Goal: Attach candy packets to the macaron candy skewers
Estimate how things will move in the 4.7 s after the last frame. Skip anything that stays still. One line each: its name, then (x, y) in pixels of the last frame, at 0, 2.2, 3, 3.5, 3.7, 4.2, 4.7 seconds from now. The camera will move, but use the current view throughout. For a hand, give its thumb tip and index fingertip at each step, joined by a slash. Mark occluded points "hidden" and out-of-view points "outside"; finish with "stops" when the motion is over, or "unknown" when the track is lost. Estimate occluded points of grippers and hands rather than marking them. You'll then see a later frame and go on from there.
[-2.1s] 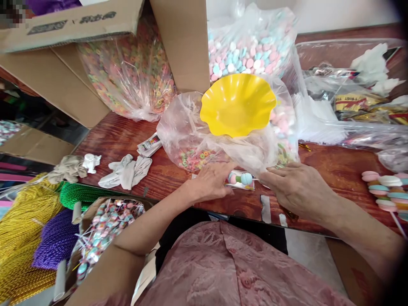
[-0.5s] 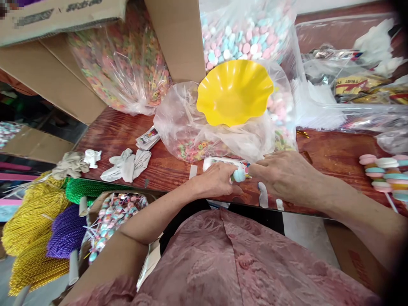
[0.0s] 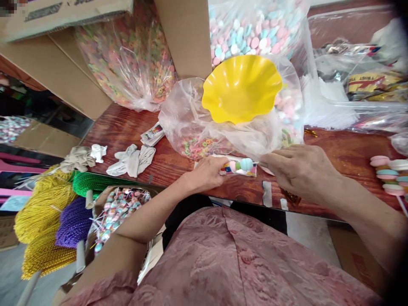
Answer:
pastel macaron candy skewer: (233, 166) (234, 175) (236, 172) (230, 175) (227, 173) (234, 169) (227, 180)
clear printed candy packet: (224, 171) (230, 175) (236, 173) (230, 175) (227, 173) (234, 168) (228, 179)
left hand: (227, 175)/(230, 171) (239, 183)/(232, 181) (257, 178)/(253, 178) (243, 169)/(244, 167) (237, 158)/(237, 160) (237, 156)/(241, 158) (243, 159)/(239, 169)
right hand: (273, 165)/(265, 170) (261, 169)/(260, 175) (250, 163)/(244, 166) (253, 151)/(254, 157) (249, 148)/(244, 149) (241, 158)/(236, 159) (247, 161)/(244, 159)

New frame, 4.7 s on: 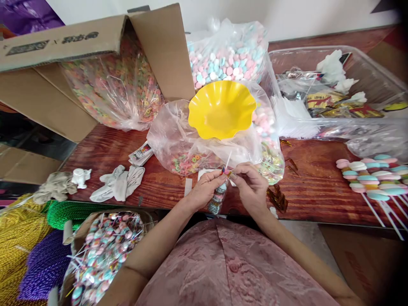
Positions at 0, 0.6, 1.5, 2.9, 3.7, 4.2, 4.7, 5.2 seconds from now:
pastel macaron candy skewer: (218, 196) hidden hidden (218, 200) (210, 197) (209, 201) (244, 205) (217, 194)
clear printed candy packet: (219, 195) hidden hidden (219, 199) (210, 196) (209, 200) (244, 204) (217, 193)
gold twist tie: hidden hidden hidden hidden (308, 179) (291, 168) (263, 183) (233, 177)
left hand: (231, 175)/(228, 183) (239, 195)/(231, 201) (233, 194)/(233, 196) (231, 187)/(225, 188) (220, 183)/(216, 183) (219, 187)/(216, 187) (262, 190)/(260, 191) (228, 184)/(230, 186)
right hand: (234, 176)/(232, 174) (245, 186)/(245, 193) (243, 192)/(243, 197) (299, 167)/(297, 170) (318, 184)/(313, 181) (300, 170)/(294, 171) (267, 185)/(262, 185) (243, 180)/(242, 181)

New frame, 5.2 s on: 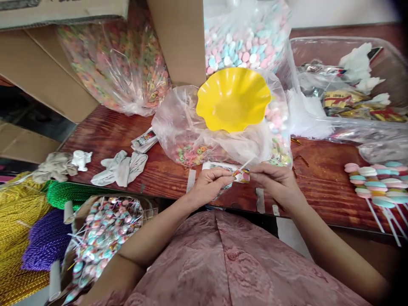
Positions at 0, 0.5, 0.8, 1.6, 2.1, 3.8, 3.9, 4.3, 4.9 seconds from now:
pastel macaron candy skewer: (223, 188) (222, 192) (222, 191) (219, 219) (215, 221) (207, 198) (152, 218) hidden hidden
clear printed candy packet: (224, 187) (223, 191) (222, 190) (220, 219) (216, 221) (208, 197) (153, 216) hidden hidden
gold twist tie: (242, 172) (231, 173) (237, 173) (241, 216) (239, 233) (214, 197) (160, 217) hidden hidden
left hand: (236, 179)/(237, 180) (234, 177)/(235, 183) (236, 177)/(233, 181) (237, 221)/(238, 221) (232, 241)/(235, 231) (203, 200)/(211, 196) (155, 223)/(161, 217) (138, 206)/(141, 200) (227, 182)/(228, 178)
right hand: (251, 176)/(250, 177) (236, 176)/(230, 174) (236, 179)/(246, 162) (253, 226)/(242, 225) (242, 229)/(238, 232) (214, 194)/(214, 194) unknown

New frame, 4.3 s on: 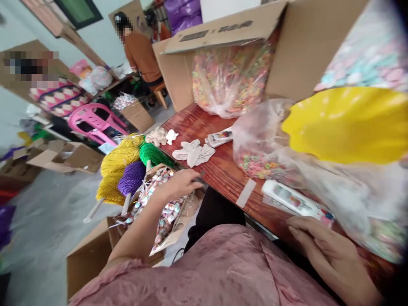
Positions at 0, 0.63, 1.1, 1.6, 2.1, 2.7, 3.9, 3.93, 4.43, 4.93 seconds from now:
pastel macaron candy skewer: hidden hidden hidden hidden outside (369, 233) (330, 226) (329, 226) (326, 226) (317, 217)
clear printed candy packet: hidden hidden outside outside (391, 222) (358, 206) (398, 234) (398, 234) (389, 235) (387, 234)
left hand: (200, 187)/(202, 183) (297, 214)/(300, 210) (306, 209)/(303, 211) (306, 204)/(301, 206) (300, 201)/(298, 205) (302, 200)/(300, 203) (312, 224)/(305, 215) (313, 226)/(305, 215) (296, 215)/(298, 210) (296, 221)/(298, 212)
right hand: (296, 236)/(289, 228) outside unknown

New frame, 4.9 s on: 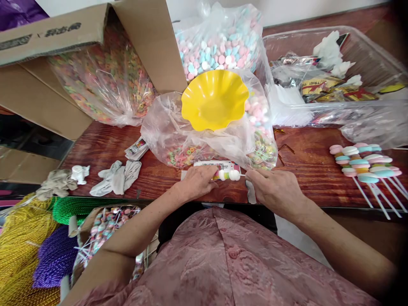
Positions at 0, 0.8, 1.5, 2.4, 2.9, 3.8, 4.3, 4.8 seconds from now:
pastel macaron candy skewer: (221, 175) (220, 192) (216, 186) (213, 188) (216, 174) (219, 177) (216, 185) (206, 196)
clear printed candy packet: (215, 177) (216, 190) (201, 186) (189, 192) (187, 179) (196, 168) (189, 178) (174, 195)
left hand: (217, 184)/(217, 176) (231, 216)/(220, 199) (222, 203)/(221, 190) (226, 203)/(227, 192) (225, 172)/(223, 177) (217, 165)/(224, 166) (221, 171)/(224, 177) (219, 177)/(221, 183)
right hand: (256, 180)/(250, 182) (245, 190)/(239, 187) (247, 184)/(237, 183) (230, 184)/(225, 186) (230, 174)/(216, 160) (225, 166)/(220, 165) (219, 164)/(219, 169) (217, 173)/(223, 171)

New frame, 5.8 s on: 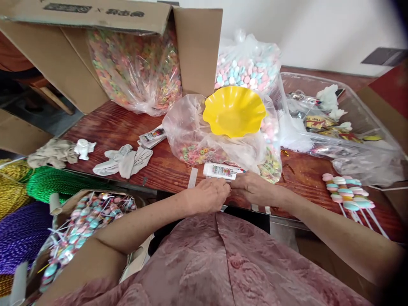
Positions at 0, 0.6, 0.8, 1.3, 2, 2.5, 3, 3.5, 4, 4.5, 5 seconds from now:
pastel macaron candy skewer: hidden (202, 217) (203, 218) hidden hidden (216, 192) (236, 191) (217, 191) (212, 185) (214, 190) (216, 184)
clear printed candy packet: hidden (204, 217) (204, 218) hidden hidden (217, 191) (237, 190) (218, 190) (213, 185) (214, 189) (216, 183)
gold twist tie: hidden hidden hidden hidden hidden (285, 176) (283, 179) (234, 179) (233, 173) (221, 171) (226, 170)
left hand: (224, 195)/(223, 196) (229, 217)/(221, 216) (230, 217)/(221, 219) (227, 199)/(226, 207) (230, 196)/(227, 204) (230, 182)/(224, 182) (250, 179)/(244, 179) (233, 181)/(230, 182) (225, 173)/(223, 176) (225, 175)/(225, 176) (226, 172)/(225, 175)
right hand: (232, 190)/(234, 197) (233, 207)/(223, 205) (231, 205)/(229, 205) (235, 195)/(227, 192) (235, 194)/(236, 200) (292, 178)/(289, 180) (287, 181)/(280, 179) (237, 181)/(238, 180) (242, 178)/(241, 179) (226, 175)/(218, 171) (229, 176)/(229, 173)

